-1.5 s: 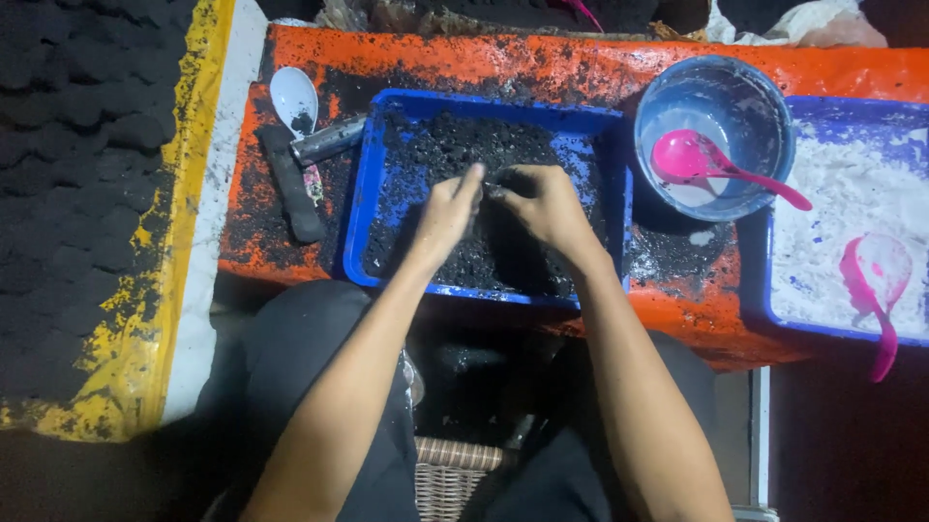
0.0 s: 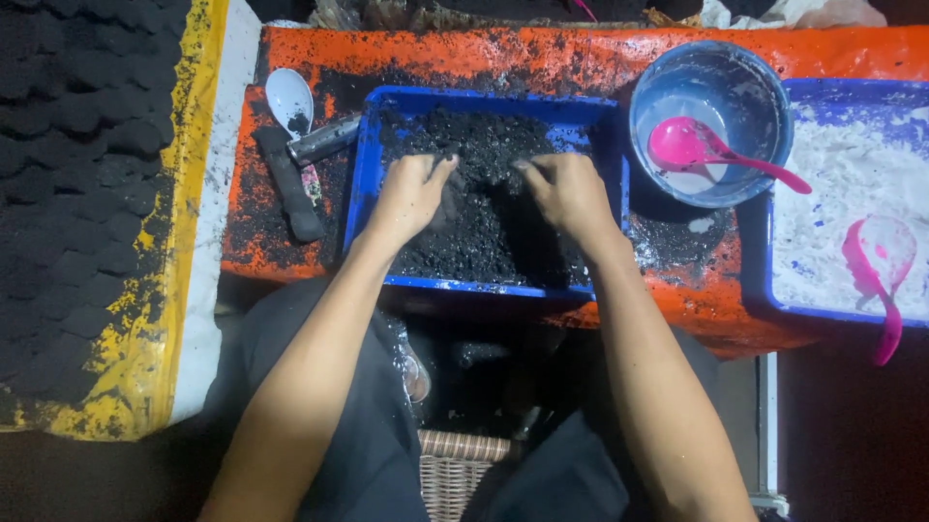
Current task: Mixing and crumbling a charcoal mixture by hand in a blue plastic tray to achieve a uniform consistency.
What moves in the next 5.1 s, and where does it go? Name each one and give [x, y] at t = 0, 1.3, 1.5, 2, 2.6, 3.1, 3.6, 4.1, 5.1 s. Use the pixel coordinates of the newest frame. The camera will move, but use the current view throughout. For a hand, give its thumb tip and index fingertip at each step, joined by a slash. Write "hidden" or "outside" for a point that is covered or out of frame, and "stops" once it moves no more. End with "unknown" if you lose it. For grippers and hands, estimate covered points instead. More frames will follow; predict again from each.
left hand: [449, 166]/[444, 192] [469, 199]/[467, 176] [465, 198]/[457, 176] [468, 201]/[450, 176] [461, 200]/[454, 172] [464, 192]/[456, 185] [476, 177]/[474, 156] [460, 165]/[458, 159] [481, 169]/[463, 147]
right hand: [518, 174]/[524, 168] [501, 207]/[503, 208] [516, 197]/[518, 180] [474, 220]/[482, 159] [493, 196]/[486, 165] [480, 179]/[478, 196] [478, 180]/[484, 151] [460, 189]/[462, 197] [477, 159]/[479, 143]

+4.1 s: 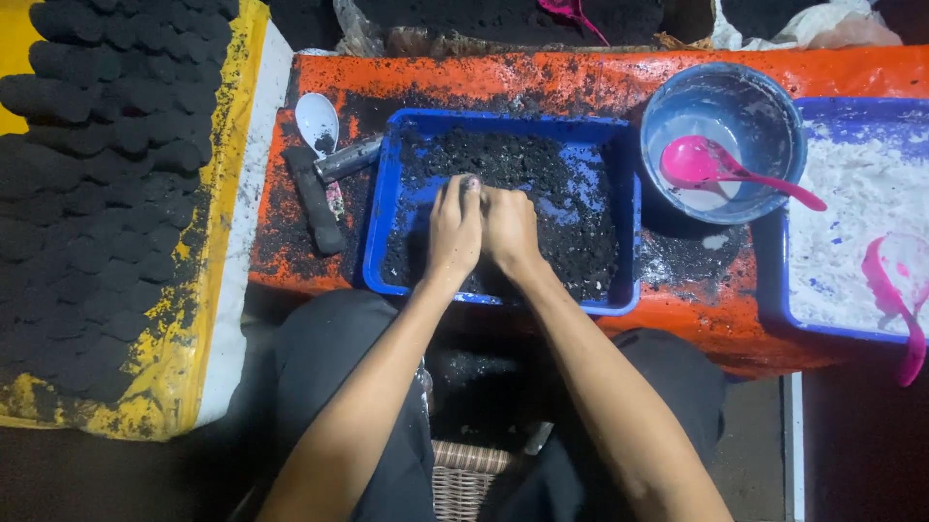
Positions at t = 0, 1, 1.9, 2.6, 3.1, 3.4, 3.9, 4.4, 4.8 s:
left hand: [473, 182]/[472, 177] [494, 186]/[477, 165] [483, 193]/[485, 199] [485, 172]/[452, 178] [480, 189]/[479, 185] [473, 179]/[471, 215] [494, 195]/[478, 196] [491, 211]/[480, 200] [484, 200]/[482, 181]
right hand: [474, 205]/[476, 213] [490, 176]/[492, 162] [532, 176]/[538, 155] [510, 188]/[504, 172] [511, 178]/[508, 197] [522, 202]/[528, 171] [592, 262]/[591, 245] [560, 241]/[563, 233] [503, 201]/[497, 194]

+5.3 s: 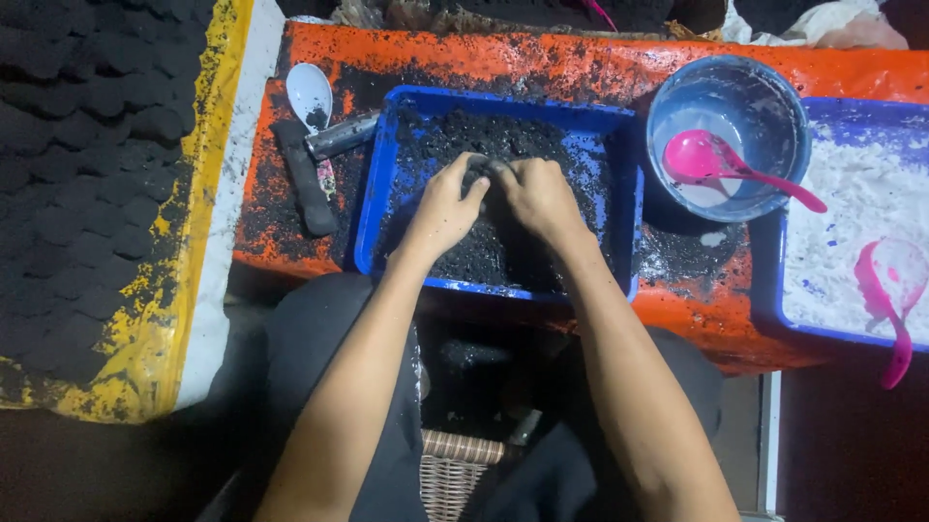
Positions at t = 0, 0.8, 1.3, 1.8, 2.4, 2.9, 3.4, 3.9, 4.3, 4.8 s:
left hand: [485, 179]/[488, 162] [491, 181]/[492, 164] [491, 178]/[493, 171] [490, 178]/[487, 170] [464, 177]/[459, 166] [473, 183]/[472, 171] [464, 184]/[457, 169] [486, 195]/[476, 157] [488, 192]/[485, 169] [487, 189]/[480, 176]
right hand: [503, 171]/[503, 196] [500, 177]/[504, 199] [531, 174]/[527, 167] [539, 188]/[540, 172] [534, 172]/[540, 155] [508, 188]/[501, 167] [510, 178]/[511, 152] [528, 191]/[536, 148] [524, 183]/[522, 145] [525, 174]/[523, 163]

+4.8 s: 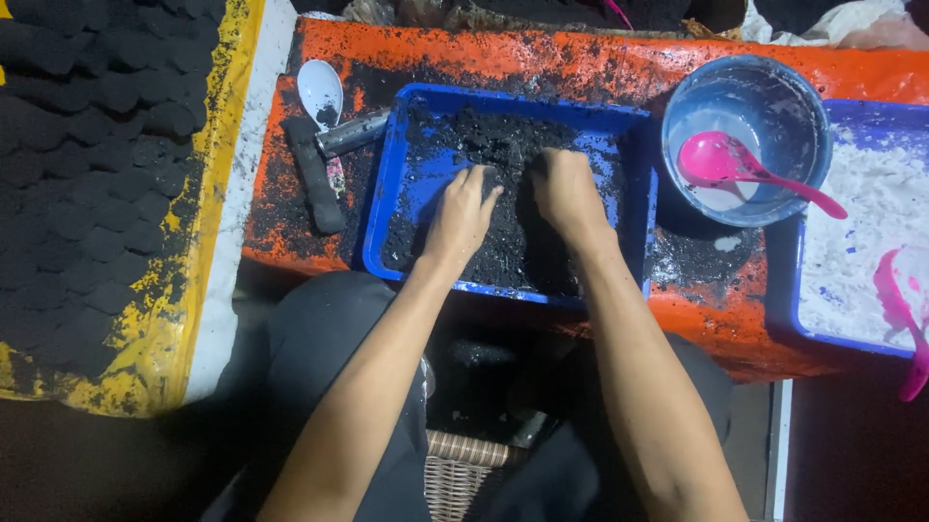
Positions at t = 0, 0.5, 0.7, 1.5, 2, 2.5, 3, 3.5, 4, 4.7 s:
left hand: [499, 189]/[491, 175] [504, 177]/[489, 203] [509, 176]/[488, 217] [496, 172]/[486, 207] [493, 182]/[469, 177] [483, 187]/[467, 190] [487, 177]/[467, 198] [489, 179]/[462, 177] [485, 169]/[470, 175] [473, 175]/[436, 141]
right hand: [538, 174]/[536, 163] [531, 171]/[537, 154] [528, 173]/[534, 160] [539, 166]/[540, 158] [541, 175]/[549, 142] [537, 168]/[539, 150] [535, 165]/[547, 133] [529, 173]/[523, 159] [520, 157]/[528, 131] [540, 156]/[548, 131]

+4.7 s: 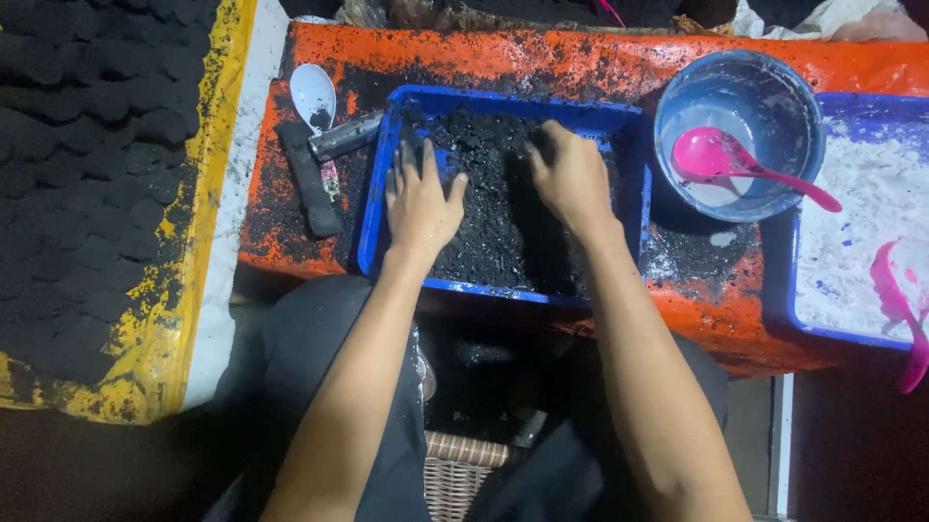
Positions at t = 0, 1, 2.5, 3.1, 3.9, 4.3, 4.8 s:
left hand: [464, 175]/[426, 142] [496, 188]/[490, 170] [471, 172]/[466, 169] [468, 187]/[464, 181] [467, 194]/[459, 177] [465, 201]/[461, 183] [477, 191]/[465, 193]
right hand: [531, 155]/[539, 130] [523, 183]/[522, 151] [518, 218]/[537, 155] [489, 210]/[492, 167] [538, 231]/[528, 191] [527, 214]/[518, 184] [512, 191]/[517, 195]

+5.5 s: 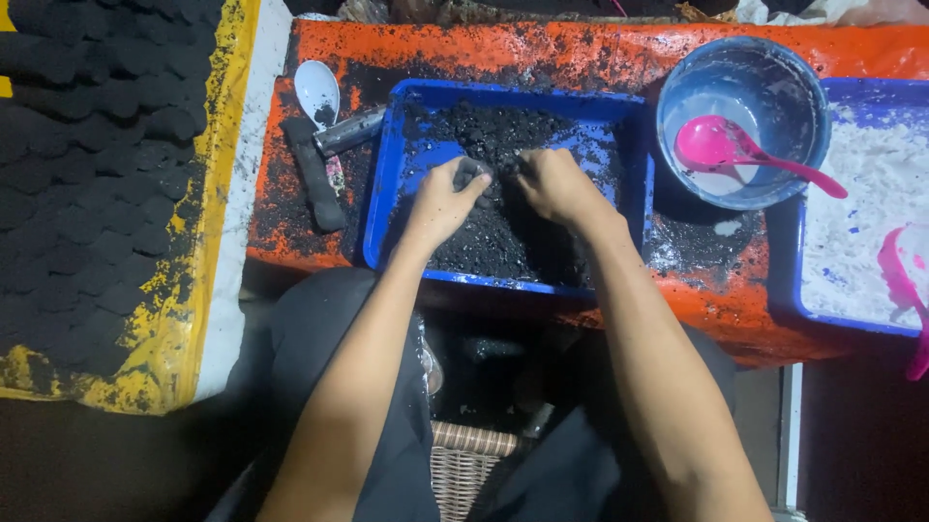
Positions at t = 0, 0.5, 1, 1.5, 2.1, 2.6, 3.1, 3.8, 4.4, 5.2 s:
left hand: [482, 175]/[484, 176] [475, 174]/[473, 177] [489, 224]/[485, 185] [489, 206]/[486, 188] [497, 190]/[479, 150] [472, 198]/[470, 167] [484, 174]/[477, 165] [502, 177]/[499, 162] [509, 176]/[495, 190] [462, 160]/[467, 132]
right hand: [520, 179]/[521, 176] [511, 174]/[511, 156] [519, 174]/[523, 155] [520, 183]/[521, 163] [507, 203]/[503, 157] [519, 189]/[516, 156] [546, 169]/[551, 140] [525, 176]/[527, 146] [524, 191]/[526, 142] [541, 180]/[543, 139]

